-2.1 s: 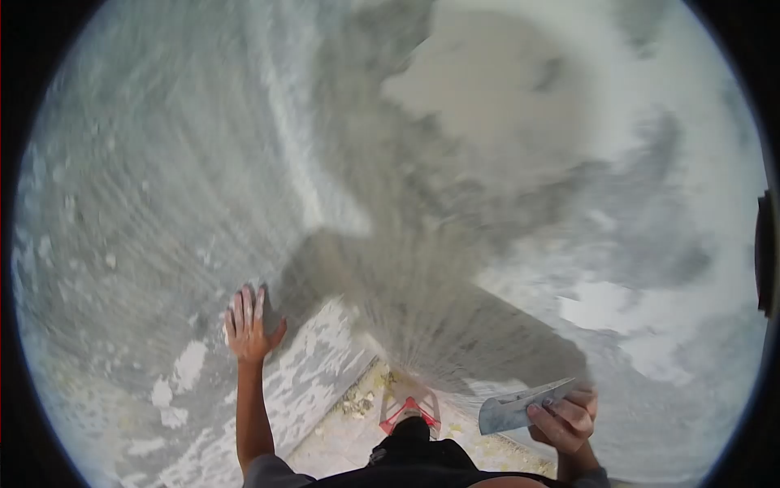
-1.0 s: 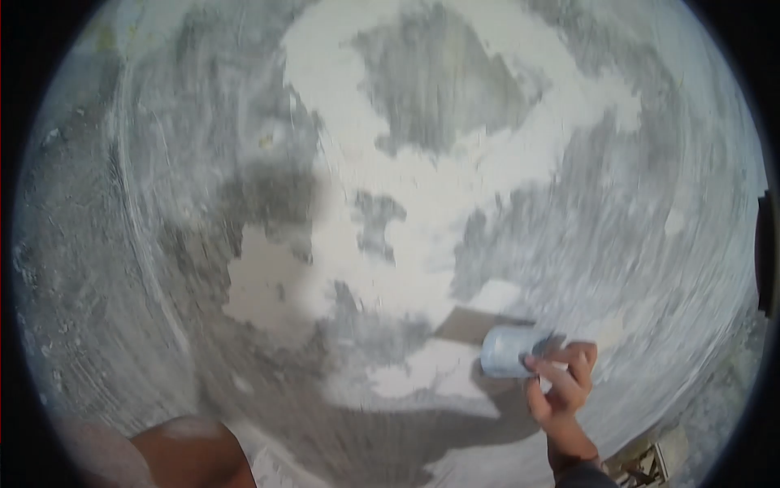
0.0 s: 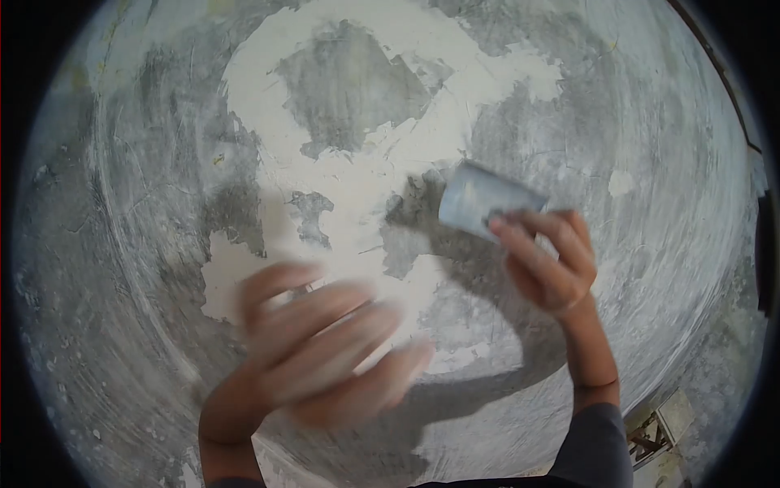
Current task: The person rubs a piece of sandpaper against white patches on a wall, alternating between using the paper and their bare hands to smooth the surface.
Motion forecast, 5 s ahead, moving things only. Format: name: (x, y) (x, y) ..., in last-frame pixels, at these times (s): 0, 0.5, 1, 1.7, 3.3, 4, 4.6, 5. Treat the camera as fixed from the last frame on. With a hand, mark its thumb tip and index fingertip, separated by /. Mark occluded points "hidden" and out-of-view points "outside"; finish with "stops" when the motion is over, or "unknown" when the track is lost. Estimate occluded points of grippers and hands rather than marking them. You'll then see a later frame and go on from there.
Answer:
blue-gray sandpaper sheet: (491, 205) (437, 138) (446, 125) (456, 87) hidden hidden hidden (625, 155)
left hand: (383, 372)/(405, 347) (420, 216)/(437, 152) (451, 257)/(454, 148) (443, 226)/(449, 104) unknown
right hand: (512, 241)/(499, 219) (473, 180)/(448, 147) (474, 169)/(455, 143) (483, 121)/(456, 104) unknown

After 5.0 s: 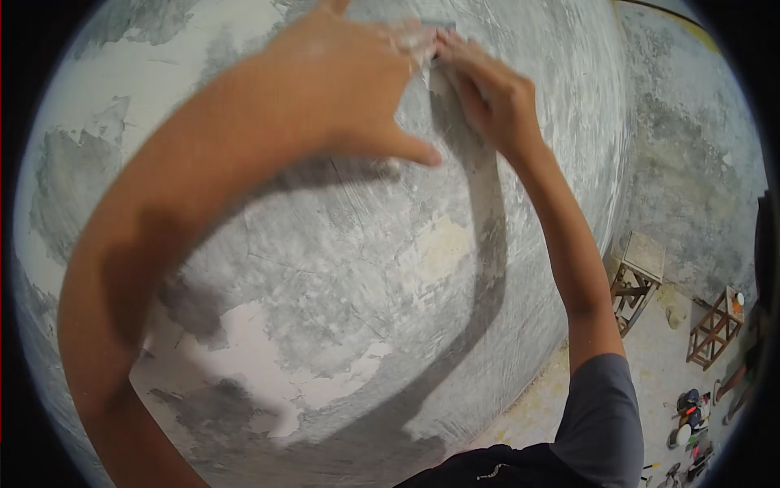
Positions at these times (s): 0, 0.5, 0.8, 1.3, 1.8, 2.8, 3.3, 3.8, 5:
blue-gray sandpaper sheet: (429, 33) (432, 51) (431, 49) (431, 33) (455, 59) (441, 77) (430, 48) (409, 100) (456, 226)
left hand: (425, 152)/(421, 44) (438, 157)/(434, 32) (429, 198)/(425, 67) (420, 161)/(418, 35) (460, 192)/(439, 72) (434, 163)/(441, 79) (411, 162)/(442, 68) (369, 149)/(403, 32) (368, 269)/(400, 146)
right hand: (449, 77)/(437, 56) (455, 66)/(446, 50) (441, 82)/(431, 68) (445, 63)/(436, 50) (465, 90)/(457, 77) (462, 105)/(454, 85) (451, 84)/(442, 62) (436, 111)/(423, 91) (471, 235)/(466, 216)

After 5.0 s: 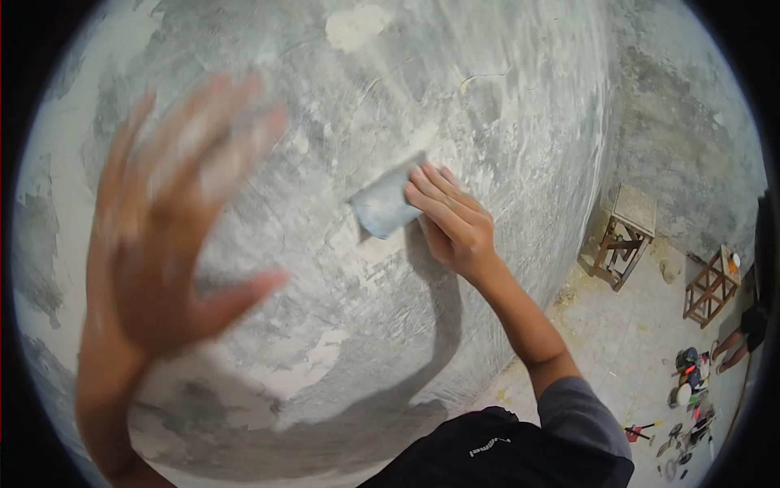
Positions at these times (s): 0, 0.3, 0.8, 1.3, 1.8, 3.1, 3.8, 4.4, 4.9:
blue-gray sandpaper sheet: (397, 196) (377, 235) (357, 229) (370, 258) (424, 196) (472, 255) (414, 274) (234, 378) (201, 368)
left hand: (270, 270)/(260, 131) (323, 420)/(291, 370) (339, 387)/(309, 368) (341, 384)/(324, 362) (340, 381)/(327, 366) (400, 302)/(398, 239) (275, 366)/(235, 329) (235, 437)/(160, 421) (221, 435)/(167, 422)
right hand: (419, 204)/(407, 185) (404, 246)/(391, 222) (386, 235)/(372, 216) (406, 249)/(391, 234) (432, 230)/(419, 213) (468, 277)/(461, 271) (422, 288)/(417, 268) (264, 375)/(235, 375) (228, 357)/(197, 364)

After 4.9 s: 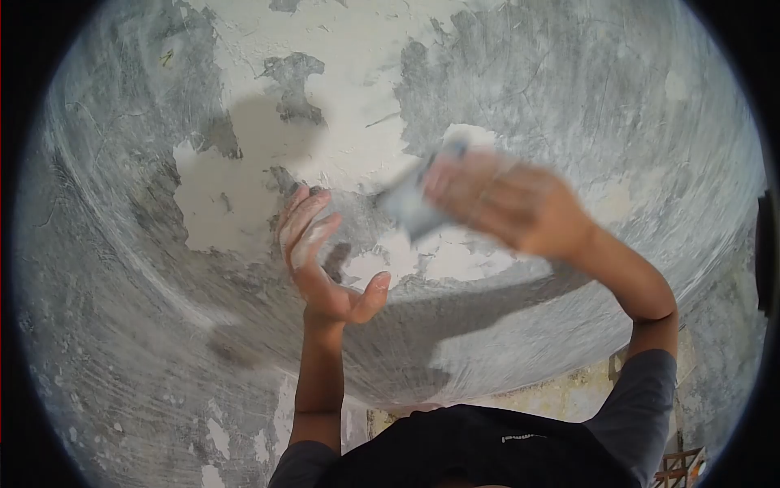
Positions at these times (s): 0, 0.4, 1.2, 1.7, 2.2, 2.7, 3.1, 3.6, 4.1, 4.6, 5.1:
blue-gray sandpaper sheet: (429, 190) (460, 142) (425, 228) (443, 194) (410, 162) (383, 233) (408, 148) (395, 257) (433, 187) (381, 271) (368, 259)
left hand: (384, 270)/(329, 214) (402, 263)/(355, 204) (401, 270)/(367, 224) (403, 273)/(367, 222) (399, 285)/(353, 236) (363, 313)/(316, 252) (366, 311)/(330, 260) (376, 276)/(344, 243) (339, 305)/(317, 244) (349, 303)/(322, 241) (358, 303)/(331, 240)
right hand: (465, 201)/(441, 182) (475, 184)/(460, 152) (461, 222)/(445, 200) (463, 209)/(450, 186) (427, 212)/(405, 185) (418, 235)/(392, 221) (427, 208)/(403, 184) (434, 251)/(414, 238) (440, 224)/(421, 204) (414, 270)/(394, 265) (407, 270)/(389, 262)

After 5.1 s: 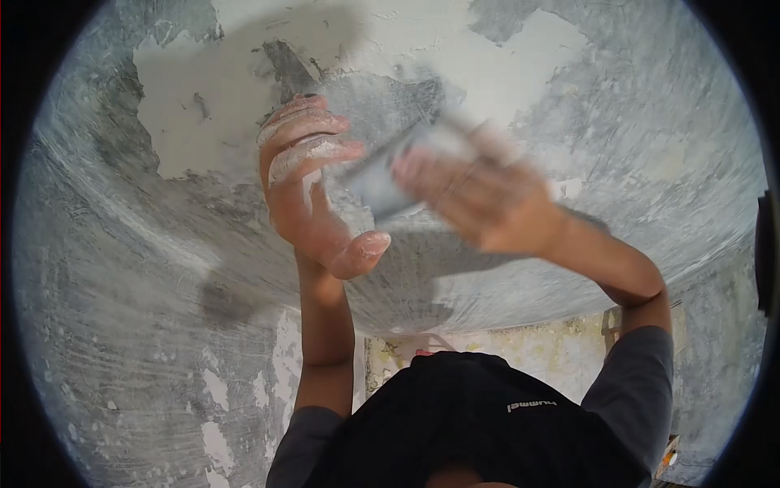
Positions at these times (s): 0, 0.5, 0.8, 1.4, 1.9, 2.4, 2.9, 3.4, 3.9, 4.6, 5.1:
blue-gray sandpaper sheet: (395, 174) (412, 149) (402, 145) (429, 157) (431, 210) (443, 189) (453, 182) (384, 169) (387, 225) (476, 214) (347, 195)
left hand: (392, 237)/(352, 143) (401, 242)/(350, 145) (419, 223)/(359, 151) (425, 210)/(363, 159) (437, 217)/(382, 164) (452, 253)/(440, 197) (480, 259)/(447, 188) (445, 227)/(387, 171) (396, 243)/(393, 221) (435, 224)/(433, 203) (380, 224)/(386, 204)
right hand: (444, 192)/(423, 180) (452, 184)/(433, 172) (455, 188)/(424, 173) (462, 190)/(446, 179) (475, 200)/(455, 192) (477, 203)/(459, 190) (531, 182)/(516, 145) (549, 124)/(544, 80) (560, 127)/(547, 87) (568, 127)/(551, 84) (584, 135)/(570, 92)

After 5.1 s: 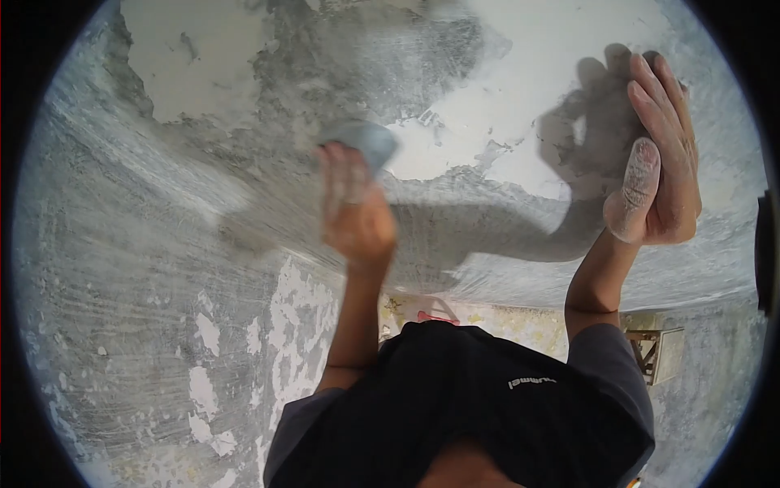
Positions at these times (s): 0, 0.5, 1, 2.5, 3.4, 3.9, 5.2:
blue-gray sandpaper sheet: (357, 149) (325, 159) (363, 166) (463, 189) (460, 188) (474, 177) (477, 187)
left hand: (392, 186)/(399, 165) (355, 188)/(351, 173) (359, 186)/(363, 166) (424, 189)/(436, 170) (429, 193)/(454, 181) (433, 179)/(442, 163) (428, 198)/(458, 183)
right hand: (649, 136)/(642, 79) (657, 154)/(651, 78) (656, 139)/(650, 64) (636, 148)/(633, 67) (625, 141)/(615, 76) (627, 138)/(605, 85) (631, 209)/(640, 159)

